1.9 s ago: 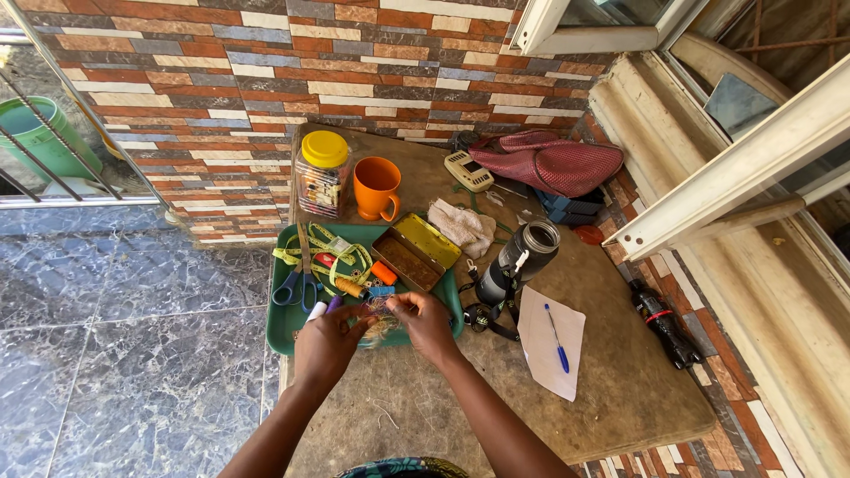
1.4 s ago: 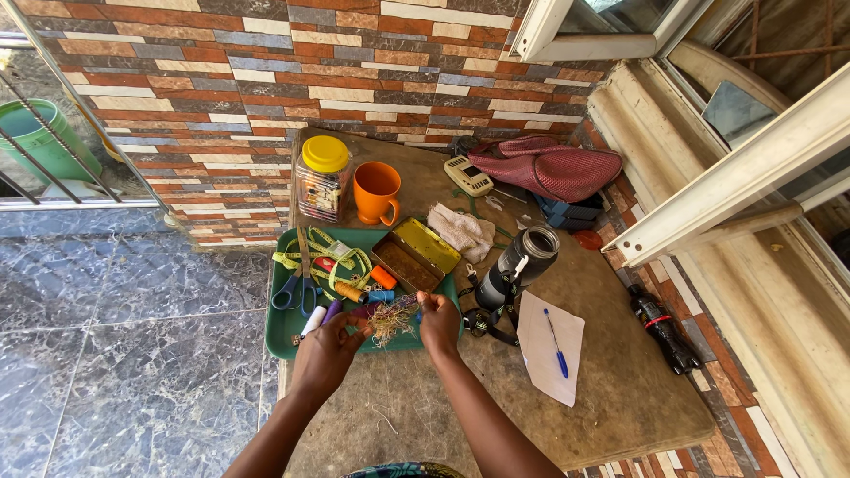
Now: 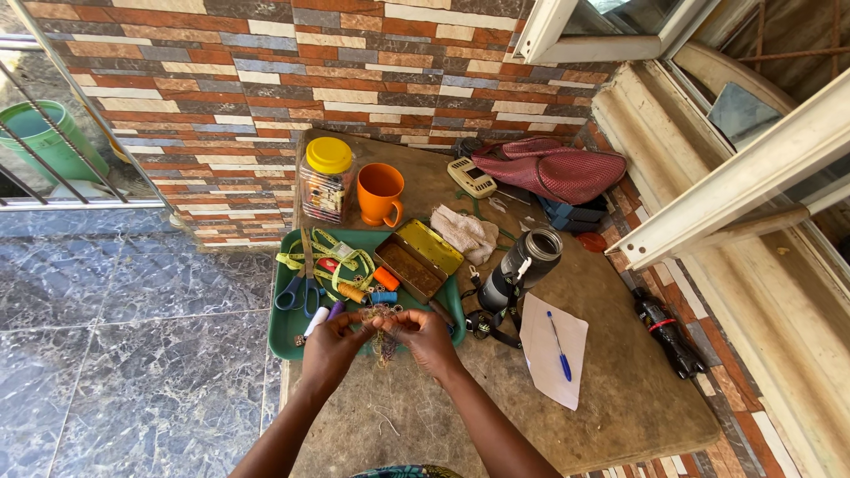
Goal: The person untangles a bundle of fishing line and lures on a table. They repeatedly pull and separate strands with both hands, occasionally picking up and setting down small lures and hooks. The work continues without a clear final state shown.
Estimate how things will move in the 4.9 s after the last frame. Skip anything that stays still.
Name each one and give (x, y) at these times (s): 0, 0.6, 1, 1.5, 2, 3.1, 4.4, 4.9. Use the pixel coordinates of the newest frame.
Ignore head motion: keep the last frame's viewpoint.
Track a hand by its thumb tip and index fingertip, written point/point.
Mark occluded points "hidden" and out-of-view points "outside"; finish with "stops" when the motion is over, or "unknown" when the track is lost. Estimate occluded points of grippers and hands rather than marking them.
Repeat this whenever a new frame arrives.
left hand: (377, 323)/(369, 327) (379, 329)/(372, 340) (378, 324)/(364, 322) (358, 318)/(350, 310) (378, 330)/(373, 337) (371, 297)/(372, 315) (380, 328)/(373, 325) (377, 316)/(365, 320)
right hand: (383, 326)/(384, 326) (403, 318)/(399, 325) (394, 320)/(389, 334) (411, 319)/(417, 329) (408, 330)/(414, 315) (387, 315)/(390, 312) (407, 334)/(407, 313) (385, 325)/(388, 321)

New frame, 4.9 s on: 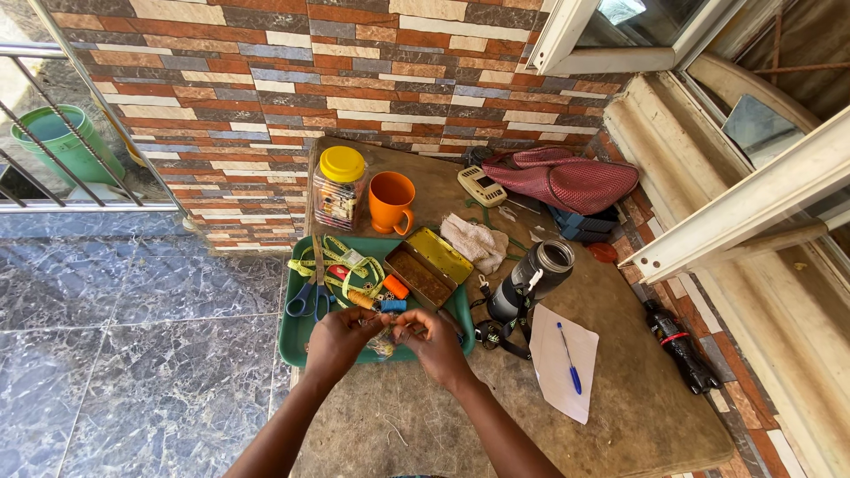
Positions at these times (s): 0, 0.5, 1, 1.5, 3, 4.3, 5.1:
tangled bundle of multicolored thread: (382, 337) (378, 328) (393, 335) (373, 329) (397, 331) (407, 328) (398, 332)
left hand: (388, 320)/(375, 324) (354, 300)/(346, 315) (395, 335)/(391, 334) (372, 320)/(367, 323) (391, 334)/(384, 334) (386, 331)/(377, 327) (380, 335)/(378, 319)
right hand: (395, 330)/(398, 325) (399, 341)/(406, 341) (411, 322)/(412, 321) (437, 310)/(438, 312) (423, 312)/(423, 314) (416, 326)/(415, 319) (417, 330)/(416, 312)

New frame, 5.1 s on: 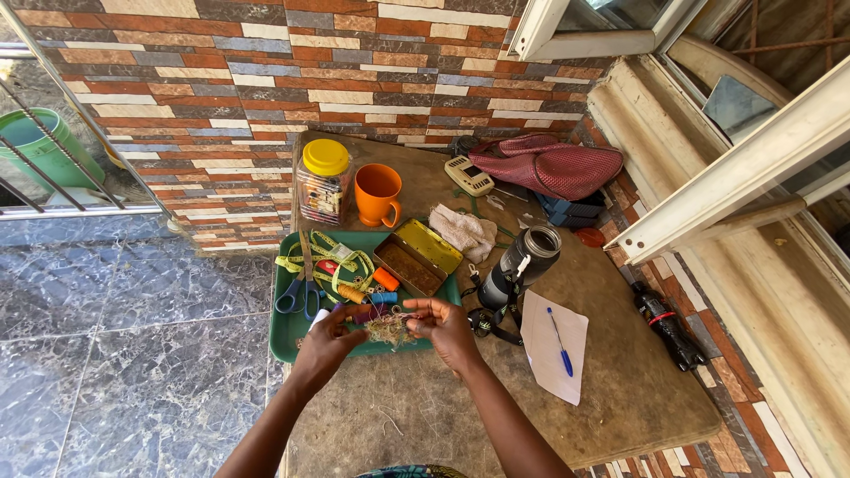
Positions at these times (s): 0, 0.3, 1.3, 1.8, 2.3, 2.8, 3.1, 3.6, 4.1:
left hand: (370, 332)/(368, 316) (378, 330)/(376, 331) (380, 313)/(379, 319) (373, 317)/(372, 320) (380, 329)/(367, 322) (383, 330)/(375, 325) (383, 334)/(373, 326) (366, 328)/(360, 325) (371, 323)/(366, 321)
right hand: (407, 325)/(406, 307) (400, 317)/(407, 308) (393, 313)/(397, 314) (387, 318)/(392, 316) (391, 318)/(388, 328) (396, 320)/(392, 326) (392, 323)/(394, 324) (405, 318)/(405, 320) (389, 324)/(388, 312)

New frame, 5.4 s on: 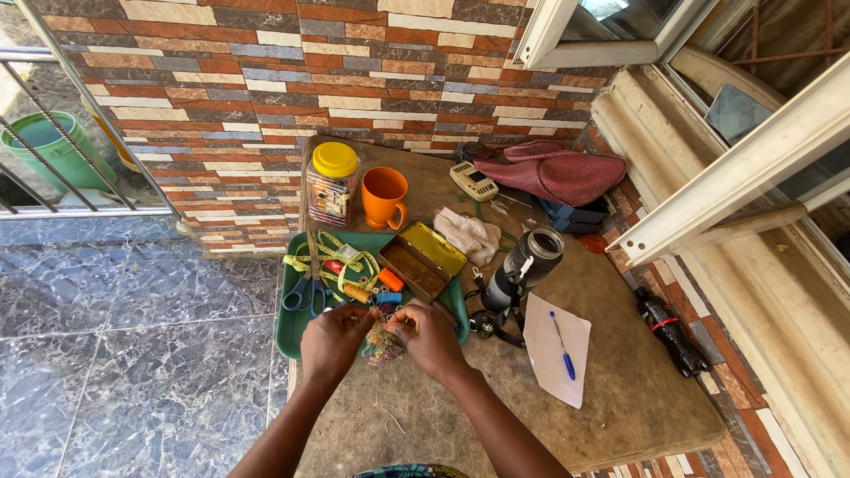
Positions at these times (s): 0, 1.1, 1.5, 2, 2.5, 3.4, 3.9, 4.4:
tangled bundle of multicolored thread: (382, 339) (390, 339) (362, 318) (380, 329) (381, 323) (389, 318) (391, 321) (379, 308)
left hand: (377, 313)/(366, 317) (351, 291)/(352, 303) (370, 300)/(367, 278) (368, 292)/(370, 278) (377, 314)/(372, 314) (383, 318)/(375, 319) (377, 317)/(374, 310) (383, 317)/(374, 318)
right hand: (388, 327)/(393, 328) (415, 325)/(411, 322) (384, 329)/(383, 307) (380, 329)/(380, 316) (389, 317)/(387, 304) (407, 312)/(408, 319) (412, 311)/(412, 311) (395, 314)/(399, 317)

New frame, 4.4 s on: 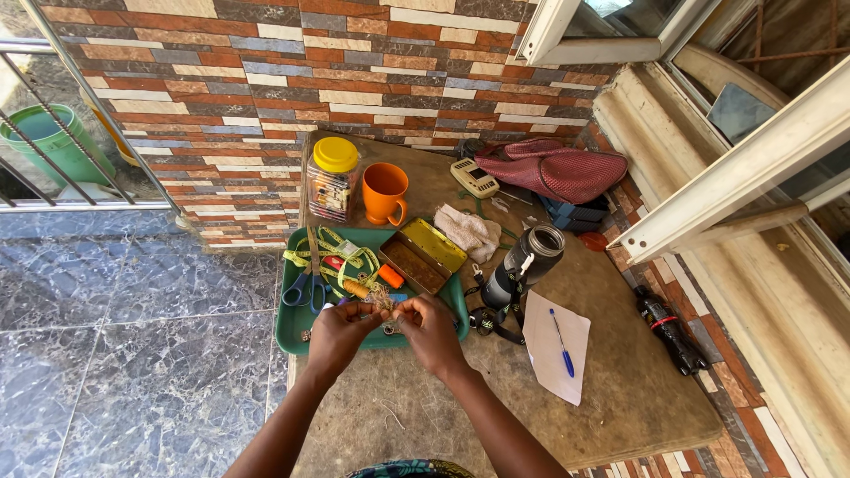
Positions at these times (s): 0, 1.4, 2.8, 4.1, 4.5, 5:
tangled bundle of multicolored thread: (380, 307) (358, 312) (380, 319) (393, 319) (385, 314) (388, 311)
left hand: (384, 316)/(375, 317) (347, 311)/(341, 312) (358, 306)/(352, 307) (381, 316)/(372, 319) (367, 306)/(359, 313) (388, 312)/(384, 311)
right hand: (397, 313)/(400, 316) (403, 313)/(405, 319) (412, 317)/(416, 314) (418, 315)/(421, 305) (417, 309)/(421, 310) (408, 303)/(406, 308)

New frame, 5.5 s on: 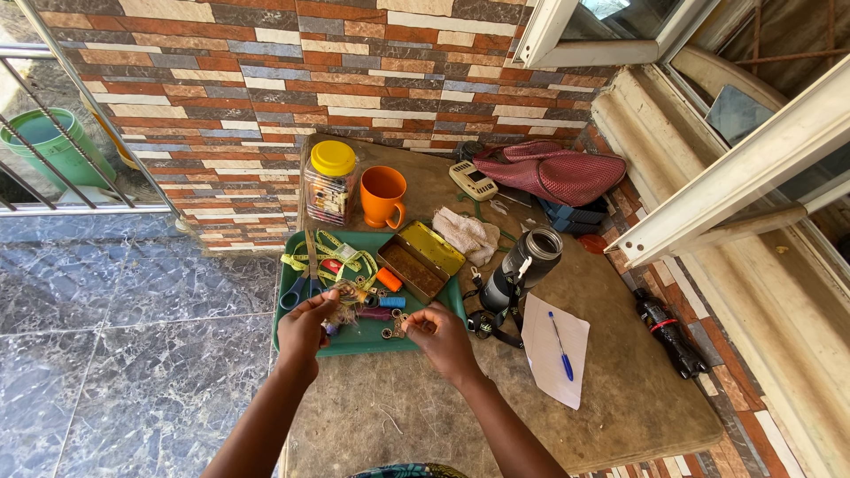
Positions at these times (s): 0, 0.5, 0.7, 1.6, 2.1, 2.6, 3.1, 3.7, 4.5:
tangled bundle of multicolored thread: (345, 305) (382, 314) (388, 317) (391, 325) (394, 320) (379, 324) (391, 326) (395, 321) (394, 328)
left hand: (337, 300)/(339, 305) (373, 306)/(373, 308) (381, 315)/(378, 315) (393, 326)/(383, 327) (392, 321)/(384, 323) (375, 318)/(368, 320) (381, 322)/(373, 321) (376, 318)/(367, 317) (382, 326)/(374, 321)
right hand: (401, 324)/(405, 326) (396, 299)/(397, 304) (400, 303)/(404, 308) (402, 306)/(405, 310) (414, 290)/(416, 289) (424, 289)/(425, 288) (403, 310)/(398, 308) (423, 303)/(419, 292) (399, 332)/(401, 295)

